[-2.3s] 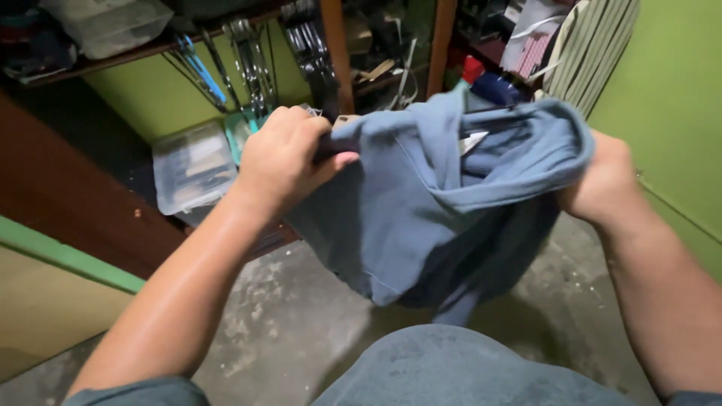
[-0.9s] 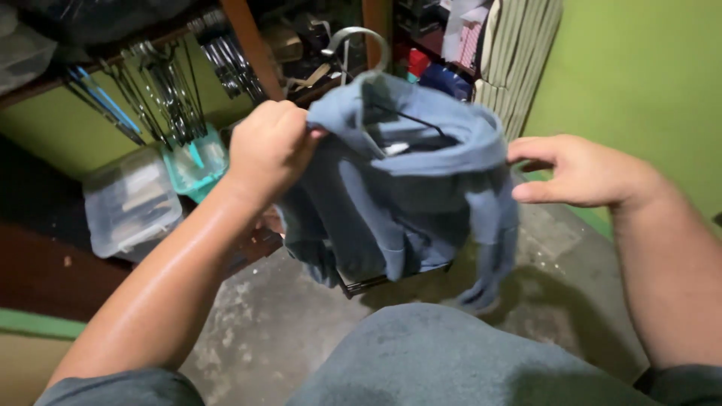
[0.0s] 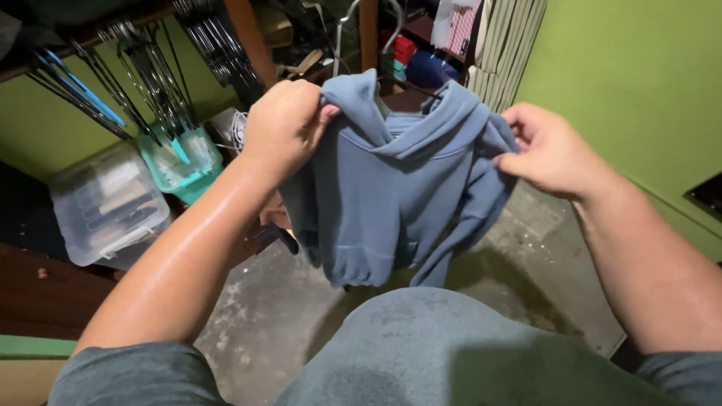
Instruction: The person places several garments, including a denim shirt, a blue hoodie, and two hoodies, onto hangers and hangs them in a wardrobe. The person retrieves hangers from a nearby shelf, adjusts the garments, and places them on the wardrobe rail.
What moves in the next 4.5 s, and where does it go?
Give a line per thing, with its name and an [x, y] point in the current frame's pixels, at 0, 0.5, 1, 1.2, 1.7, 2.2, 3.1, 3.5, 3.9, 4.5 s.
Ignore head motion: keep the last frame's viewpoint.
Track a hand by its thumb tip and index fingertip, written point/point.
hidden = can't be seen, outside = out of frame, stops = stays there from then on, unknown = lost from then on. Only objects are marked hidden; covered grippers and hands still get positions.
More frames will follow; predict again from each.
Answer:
blue hoodie: [395, 186] [414, 187] [428, 194] [424, 212] [427, 190] [432, 191] [459, 166] [468, 185] [500, 195] [619, 227]
black wire hanger with silver hook: [384, 73] [434, 84] [468, 83] [461, 119] [463, 78] [460, 89] [516, 49] [506, 92] [555, 102] outside
left hand: [336, 111]/[320, 102] [364, 122]/[343, 113] [351, 116]/[361, 145] [363, 140]/[368, 160] [368, 140]/[355, 127] [367, 147]/[357, 136] [338, 76]/[323, 64] [420, 116]/[413, 95] [473, 99]/[464, 82] [622, 99]/[604, 67]
right hand: [498, 157]/[492, 133] [503, 146]/[480, 127] [507, 133]/[497, 119] [517, 152]/[499, 141] [525, 140]/[514, 129] [515, 121]/[509, 104] [588, 111]/[580, 103] [573, 149]/[566, 140] [631, 253]/[624, 228] outside

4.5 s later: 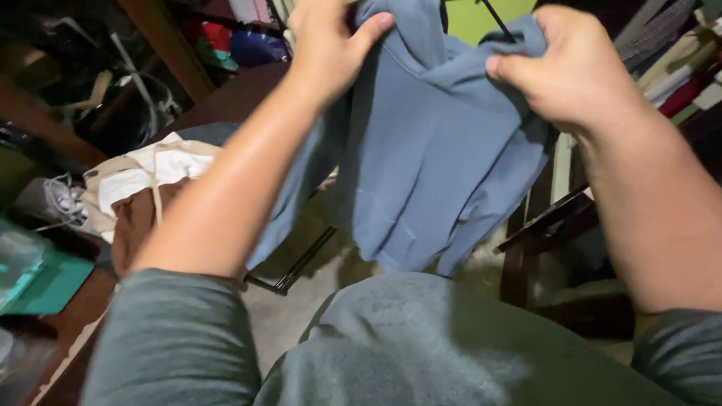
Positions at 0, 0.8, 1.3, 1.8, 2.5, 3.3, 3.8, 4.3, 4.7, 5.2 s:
blue hoodie: [434, 141] [514, 71] [475, 57] [495, 6] outside [597, 10] outside outside outside outside
black wire hanger with silver hook: [491, 14] outside outside outside outside outside outside outside outside outside
left hand: [380, 25]/outside [469, 123]/[459, 116] [463, 18]/[464, 9] outside outside outside outside outside outside outside
right hand: [489, 71]/[495, 52] outside outside/[516, 9] outside outside outside outside outside outside outside

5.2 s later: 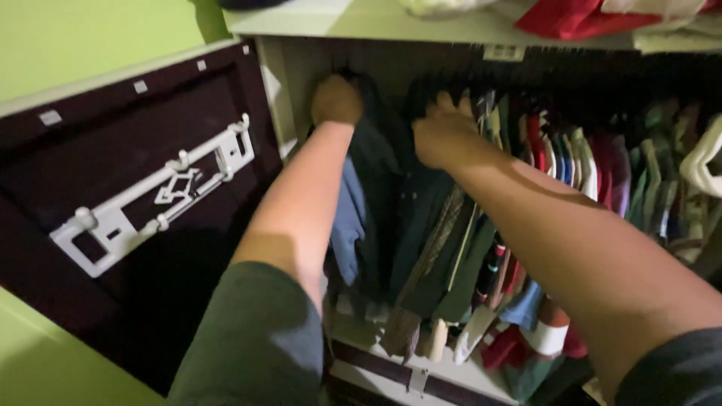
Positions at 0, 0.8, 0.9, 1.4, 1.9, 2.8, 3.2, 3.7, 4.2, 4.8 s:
blue hoodie: [363, 203] [293, 230] [278, 233] hidden hidden hidden hidden hidden hidden hidden
left hand: [357, 84]/[342, 88] [288, 384]/[268, 365] outside outside unknown
right hand: [422, 142]/[419, 134] [302, 359]/[309, 340] outside/[261, 394] outside unknown

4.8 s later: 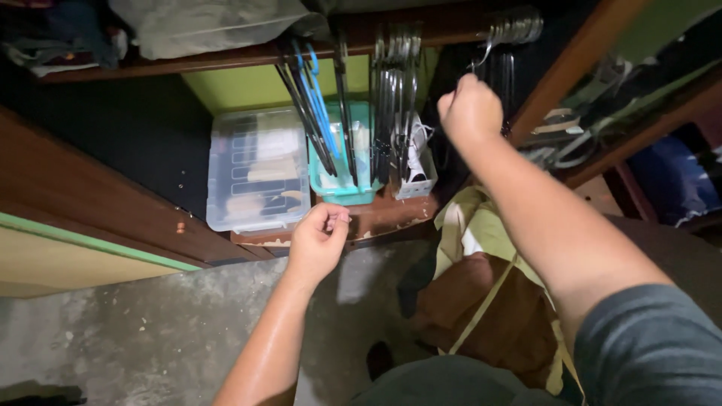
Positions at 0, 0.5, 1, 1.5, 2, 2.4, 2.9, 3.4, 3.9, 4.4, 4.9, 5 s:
black wire hanger with silver hook: [474, 73] [574, 280] outside [703, 354] [680, 377] [679, 374] [690, 373] outside outside outside outside outside
beige, white and brown zip hoodie: [491, 293] [491, 293] [520, 287] [511, 323] [515, 325] [585, 351] [659, 365] [698, 375] outside outside outside outside
left hand: [346, 216]/[345, 215] [450, 237]/[441, 246] [521, 270]/[509, 259] [500, 402]/[486, 389] [515, 291]/[488, 292] [594, 327]/[592, 318] [668, 322]/[666, 309] outside outside outside outside outside
right hand: [450, 93]/[462, 92] [574, 297]/[576, 288] [711, 369]/[704, 374] [698, 355]/[684, 351] [703, 382]/[687, 368] [685, 361]/[668, 354] [694, 370]/[678, 369] outside outside outside outside outside

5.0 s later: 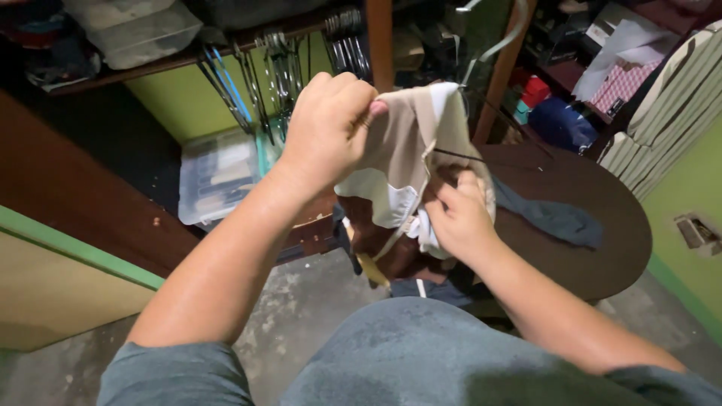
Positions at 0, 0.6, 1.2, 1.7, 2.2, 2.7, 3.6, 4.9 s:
black wire hanger with silver hook: [457, 133] [318, 166] [342, 148] [375, 204] [365, 209] [376, 205] [471, 170] [494, 177]
beige, white and brown zip hoodie: [406, 192] [313, 244] [328, 244] [346, 264] [351, 273] [340, 275] [448, 232] [451, 235]
left hand: [380, 105]/[366, 108] [217, 177]/[210, 179] [262, 192]/[257, 194] [290, 215]/[280, 215] [281, 218]/[274, 219] [295, 220]/[290, 220] [399, 168]/[393, 166] [448, 281]/[439, 280]
right hand: [428, 202]/[427, 191] [413, 203]/[402, 176] [366, 222]/[360, 193] [400, 117]/[386, 95] [436, 224]/[404, 241] [387, 239]/[388, 224] [527, 237]/[515, 217] [460, 255]/[460, 256]

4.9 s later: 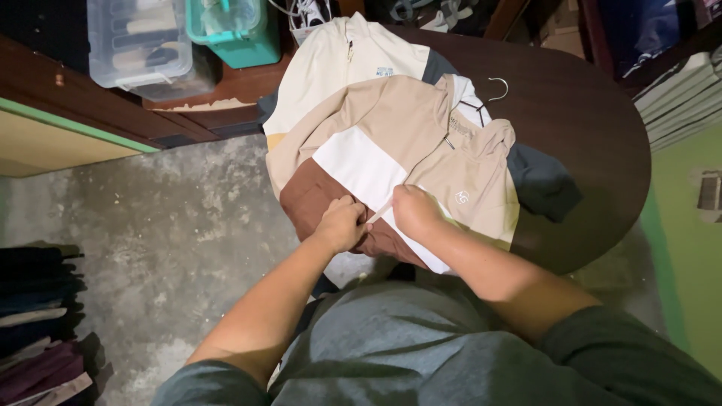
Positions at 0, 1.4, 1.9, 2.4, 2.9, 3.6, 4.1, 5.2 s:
black wire hanger with silver hook: [476, 111] [481, 116] [449, 94] [394, 139] outside outside outside hidden
beige, white and brown zip hoodie: [395, 175] [410, 167] [379, 190] [293, 278] outside outside outside outside
left hand: [371, 227]/[362, 224] [408, 174]/[401, 167] [343, 121]/[330, 60] [243, 130]/[239, 112] [432, 338]/[393, 343] outside outside outside
right hand: [396, 200]/[398, 201] [473, 166]/[491, 151] [480, 160]/[489, 153] [414, 297]/[425, 263] outside outside outside unknown

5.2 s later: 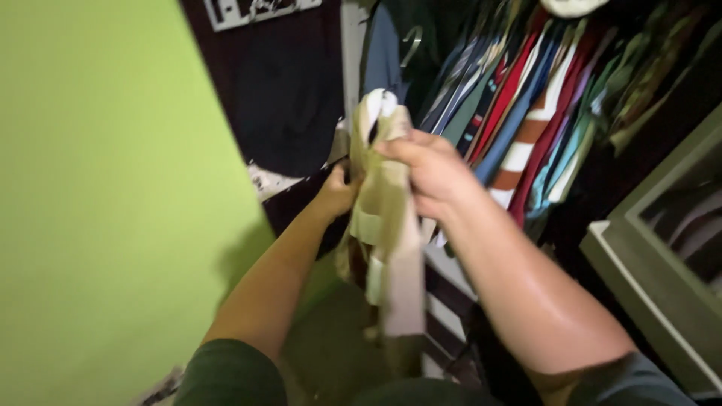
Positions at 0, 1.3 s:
blue hoodie: [381, 56] [379, 25]
beige, white and brown zip hoodie: [384, 214] [439, 124]
left hand: [370, 183]/[366, 169] [419, 59]/[411, 51]
right hand: [379, 142]/[374, 137] [463, 96]/[469, 97]

